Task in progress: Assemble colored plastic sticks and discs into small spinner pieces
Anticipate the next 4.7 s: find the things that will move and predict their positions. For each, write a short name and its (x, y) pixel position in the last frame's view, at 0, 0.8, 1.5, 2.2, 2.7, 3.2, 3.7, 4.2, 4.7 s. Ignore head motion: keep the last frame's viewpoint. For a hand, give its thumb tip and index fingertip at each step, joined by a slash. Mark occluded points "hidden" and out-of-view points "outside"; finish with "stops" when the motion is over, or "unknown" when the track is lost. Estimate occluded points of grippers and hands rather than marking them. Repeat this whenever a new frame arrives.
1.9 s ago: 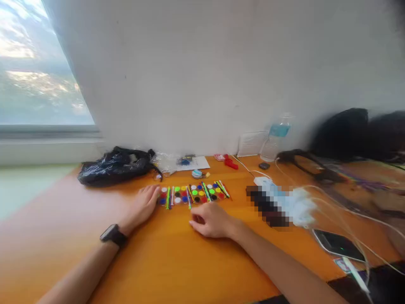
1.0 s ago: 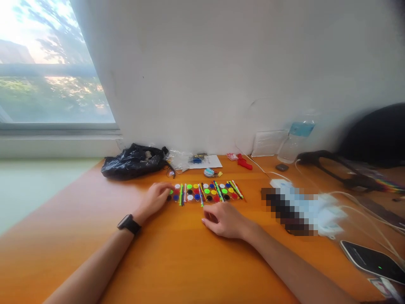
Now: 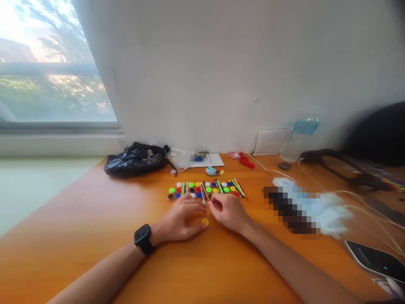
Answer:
yellow plastic stick: (184, 188) hidden hidden (185, 192) (185, 191) (185, 191) (186, 193) (185, 188) (178, 182)
left hand: (204, 223)/(209, 219) (192, 199)/(189, 198) (192, 198)/(190, 197) (189, 194)/(189, 191) (185, 193)/(185, 195) (185, 194)/(183, 200) (184, 194)/(183, 199) (181, 186)/(179, 194) (177, 185)/(175, 191)
right hand: (211, 202)/(216, 209) (209, 205)/(214, 211) (207, 208)/(213, 214) (207, 212)/(214, 216) stops

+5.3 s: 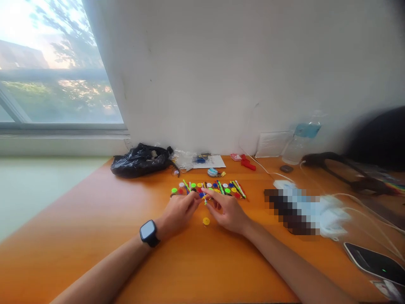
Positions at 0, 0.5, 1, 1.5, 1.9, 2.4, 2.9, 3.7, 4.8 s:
yellow plastic stick: (197, 195) (203, 197) (206, 198) (202, 203) (203, 206) (205, 206) (200, 193) (201, 202) (205, 220)
left hand: (197, 199)/(198, 203) (198, 199)/(197, 204) (196, 200)/(195, 207) (200, 204)/(198, 206) (200, 208)/(197, 215) (200, 208)/(197, 214) (189, 195)/(195, 194) (200, 207)/(201, 190) (206, 221)/(206, 224)
right hand: (209, 205)/(202, 192) (210, 198)/(208, 198) (215, 194)/(211, 191) (206, 206)/(200, 208) (211, 212)/(206, 210) (212, 204)/(214, 209) (210, 194)/(211, 203) (208, 201)/(213, 209) (211, 219)/(215, 223)

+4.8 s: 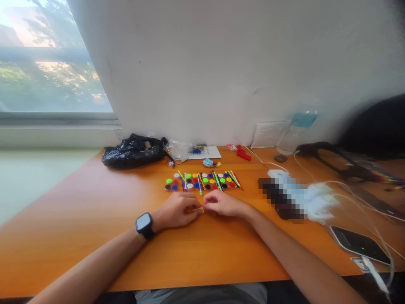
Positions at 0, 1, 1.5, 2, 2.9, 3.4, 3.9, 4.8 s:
left hand: (201, 210)/(201, 213) (205, 214)/(201, 211) (204, 212)/(198, 207) (204, 217)/(204, 192) (169, 172)/(171, 170) (181, 181)/(183, 177) (176, 176)/(177, 177) (204, 205)/(210, 198)
right hand: (206, 208)/(210, 212) (206, 209)/(208, 207) (208, 198)/(209, 199) (210, 190)/(210, 198) (213, 184)/(216, 195) (213, 185)/(215, 197) (213, 186)/(216, 197) (205, 204)/(209, 206)

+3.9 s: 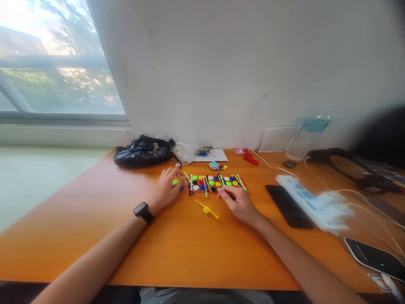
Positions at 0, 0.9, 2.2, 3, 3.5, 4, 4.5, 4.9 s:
left hand: (183, 177)/(183, 178) (209, 207)/(216, 201) (211, 216)/(205, 215) (190, 186)/(194, 181) (193, 190)/(191, 183) (192, 186)/(193, 184) (193, 188)/(194, 188) (193, 188)/(194, 188)
right hand: (219, 189)/(221, 200) (211, 207)/(215, 209) (215, 207)/(222, 210) (211, 210)/(219, 214) stops

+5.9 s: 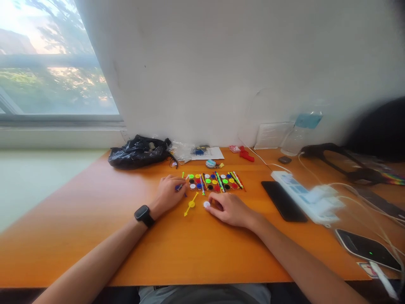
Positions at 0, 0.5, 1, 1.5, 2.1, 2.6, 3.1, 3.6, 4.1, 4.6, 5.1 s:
white plastic stick: (185, 181) (184, 180) (183, 180) (187, 182) (207, 193) (216, 209) (204, 191) (207, 198) (203, 204) hidden hidden
left hand: (187, 184)/(190, 187) (187, 185)/(189, 182) (188, 185)/(189, 182) (188, 186)/(193, 181) (206, 194)/(204, 198) (213, 210)/(215, 209) (202, 192)/(205, 185) (201, 200)/(202, 203) (207, 204)/(206, 205) (207, 204)/(204, 210) (206, 206)/(202, 215)
right hand: (207, 206)/(213, 208) (207, 206)/(212, 207) (207, 206)/(212, 207) (207, 206)/(212, 207) (212, 189)/(212, 199) (210, 196)/(213, 203) (211, 189)/(212, 195) (210, 196)/(210, 195) (207, 200)/(207, 199) stops

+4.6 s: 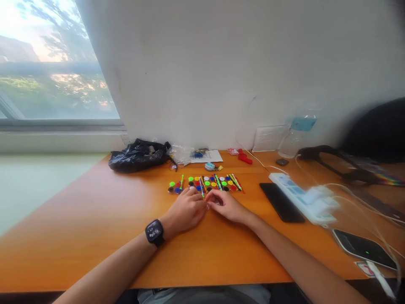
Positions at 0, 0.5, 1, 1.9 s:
left hand: (206, 206)/(203, 212) (205, 208)/(202, 217) (207, 212)/(202, 218) (194, 186)/(196, 191)
right hand: (206, 204)/(207, 203) (206, 205)/(206, 204) (206, 205)/(206, 204) (211, 191)/(211, 198)

